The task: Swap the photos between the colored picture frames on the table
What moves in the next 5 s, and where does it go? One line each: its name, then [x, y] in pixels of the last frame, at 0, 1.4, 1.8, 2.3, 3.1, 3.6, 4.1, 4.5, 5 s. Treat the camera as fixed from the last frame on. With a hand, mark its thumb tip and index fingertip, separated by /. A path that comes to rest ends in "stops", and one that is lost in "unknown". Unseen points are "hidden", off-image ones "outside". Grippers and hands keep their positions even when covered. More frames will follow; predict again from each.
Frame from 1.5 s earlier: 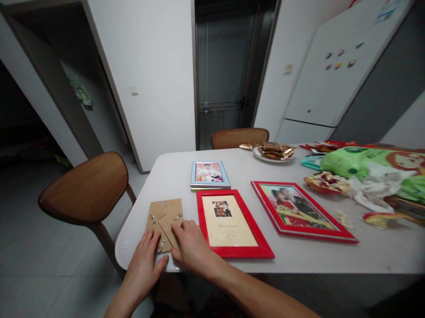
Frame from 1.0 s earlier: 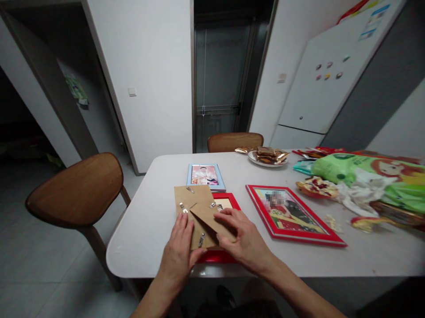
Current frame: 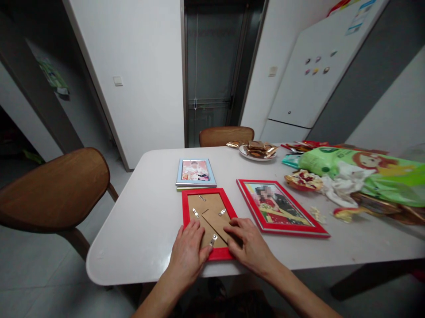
red picture frame: [209, 223] [209, 223] [209, 223] [209, 223] [209, 223] [213, 218] [254, 205] [284, 195] [275, 202]
photo with cream printed back and purple front: hidden hidden hidden hidden hidden hidden hidden [287, 193] [275, 200]
left hand: [211, 248]/[206, 229] [216, 262]/[206, 234] [214, 264]/[206, 232] [213, 265]/[206, 236] [214, 265]/[205, 243] [207, 250]/[200, 243] [253, 239]/[235, 213] [277, 219]/[273, 200] [241, 214]/[235, 200]
right hand: [231, 238]/[223, 229] [217, 249]/[208, 246] [202, 216]/[196, 215] [197, 221]/[195, 221] [203, 193]/[204, 194] [248, 192]/[240, 189] unknown

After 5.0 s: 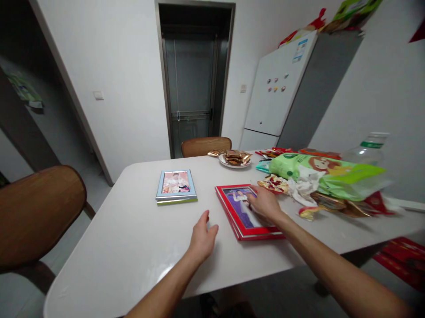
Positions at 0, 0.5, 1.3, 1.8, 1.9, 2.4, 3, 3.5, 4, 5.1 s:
light blue picture frame: [176, 184] [174, 187] [175, 215] [181, 248] [180, 247] [177, 244] [173, 247] stops
left hand: [216, 226]/[210, 211] [165, 215]/[163, 213] [164, 247]/[158, 226] [185, 291]/[186, 261] [179, 292]/[175, 257] [172, 294]/[169, 277] [172, 293]/[169, 277] [171, 293]/[169, 276] [172, 292]/[169, 278] [168, 288]/[168, 268]
right hand: [246, 195]/[246, 188] [175, 202]/[174, 199] [189, 213]/[187, 200] [201, 237]/[197, 224] [201, 237]/[198, 225] [195, 230]/[193, 226] [175, 234]/[174, 230] [159, 236]/[160, 238] [173, 216]/[170, 214] [182, 250]/[177, 236]

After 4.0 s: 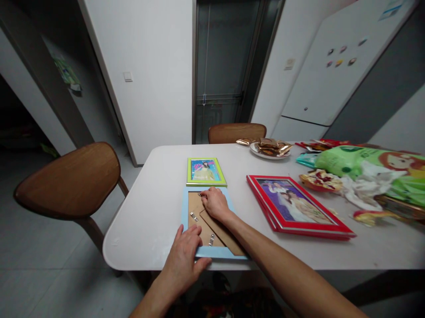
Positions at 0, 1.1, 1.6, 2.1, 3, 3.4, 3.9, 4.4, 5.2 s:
light blue picture frame: [211, 222] [211, 222] [211, 222] [215, 222] [222, 221] stops
brown backing board with stand: [211, 220] [211, 219] [175, 214] [161, 221] [156, 223] stops
pink photo with cream printed back: hidden hidden [213, 219] [213, 219] [191, 212] [184, 216] [187, 217] [192, 203] [220, 218]
left hand: [207, 261]/[204, 248] [205, 256]/[204, 240] [163, 219]/[157, 206] [147, 221]/[145, 213] [188, 216]/[186, 198] [166, 229]/[165, 220] [183, 237]/[182, 219] [185, 211]/[186, 200] [210, 247]/[210, 230]
right hand: [203, 196]/[200, 194] [217, 227]/[210, 214] [215, 214]/[212, 203] [233, 215]/[232, 199] [236, 207]/[237, 190] [238, 211]/[237, 199] [211, 213]/[209, 197] [210, 202]/[210, 190] [227, 205]/[226, 196]

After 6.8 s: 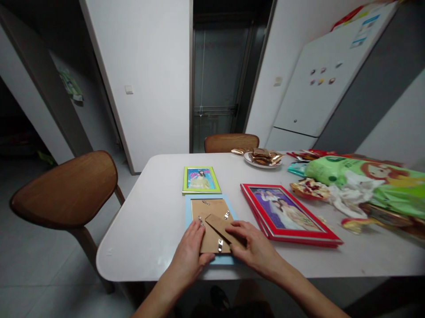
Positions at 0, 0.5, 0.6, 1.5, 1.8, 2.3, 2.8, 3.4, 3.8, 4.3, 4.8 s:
left hand: [210, 255]/[207, 229] [211, 260]/[208, 237] [212, 265]/[208, 237] [214, 265]/[208, 239] [213, 266]/[207, 239] [212, 267]/[207, 240] [211, 268]/[206, 242] [210, 268]/[205, 244] [208, 268]/[202, 254] stops
right hand: [234, 244]/[223, 230] [228, 238]/[220, 226] [227, 228]/[220, 218] [225, 221]/[223, 219] [222, 250]/[213, 247] [214, 244]/[211, 246] [210, 247]/[210, 248] [216, 248]/[211, 253] [201, 226]/[196, 225] [196, 228]/[192, 232] [203, 201]/[204, 204]

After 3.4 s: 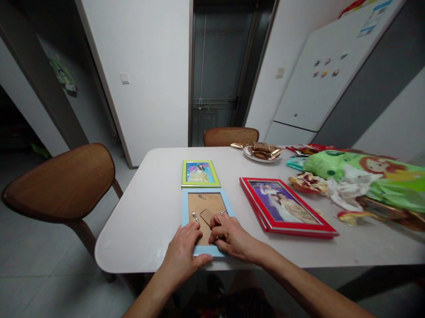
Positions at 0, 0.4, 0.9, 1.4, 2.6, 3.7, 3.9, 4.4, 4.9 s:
light blue picture frame: [210, 221] [210, 221] [210, 221] [210, 221] [280, 181] [287, 201] stops
pink photo with cream printed back: hidden hidden hidden hidden [278, 179] [288, 199] stops
lime green picture frame: [200, 173] [200, 173] [200, 173] [200, 173] [200, 173] [204, 171] [207, 170] [208, 184] [208, 221]
left hand: [210, 260]/[205, 237] [207, 260]/[202, 246] [207, 260]/[201, 248] [206, 260]/[201, 249] [264, 210]/[239, 183] [213, 193]/[209, 182] [211, 194]/[204, 181] [215, 214]/[204, 198] [218, 263]/[232, 250]
right hand: [216, 241]/[210, 246] [200, 219]/[195, 218] [196, 221]/[192, 225] [203, 195]/[204, 198] unknown

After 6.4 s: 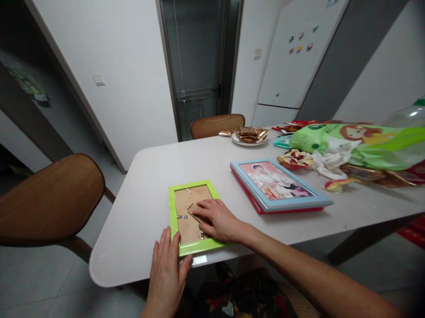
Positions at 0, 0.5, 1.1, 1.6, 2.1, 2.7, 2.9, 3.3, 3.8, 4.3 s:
brown backing board with stand: [195, 213] [194, 213] [197, 213] [197, 213] [199, 213] [195, 213] [193, 214] [193, 217] [192, 223] [155, 222]
left hand: [186, 254]/[181, 234] [196, 255]/[195, 238] [196, 253]/[193, 243] [195, 254]/[193, 246] [195, 252]/[194, 242] [193, 253]/[193, 236] [194, 253]/[193, 237] [193, 260]/[191, 245] [189, 264]/[185, 240] [139, 235]/[135, 223]
right hand: [202, 225]/[192, 216] [200, 233]/[196, 233] [180, 214]/[181, 217] [199, 205]/[195, 202] [212, 201]/[207, 202] [191, 192]/[190, 193] [190, 193]/[189, 194] [190, 198]/[189, 195] [198, 228]/[198, 223] [193, 216]/[193, 203]

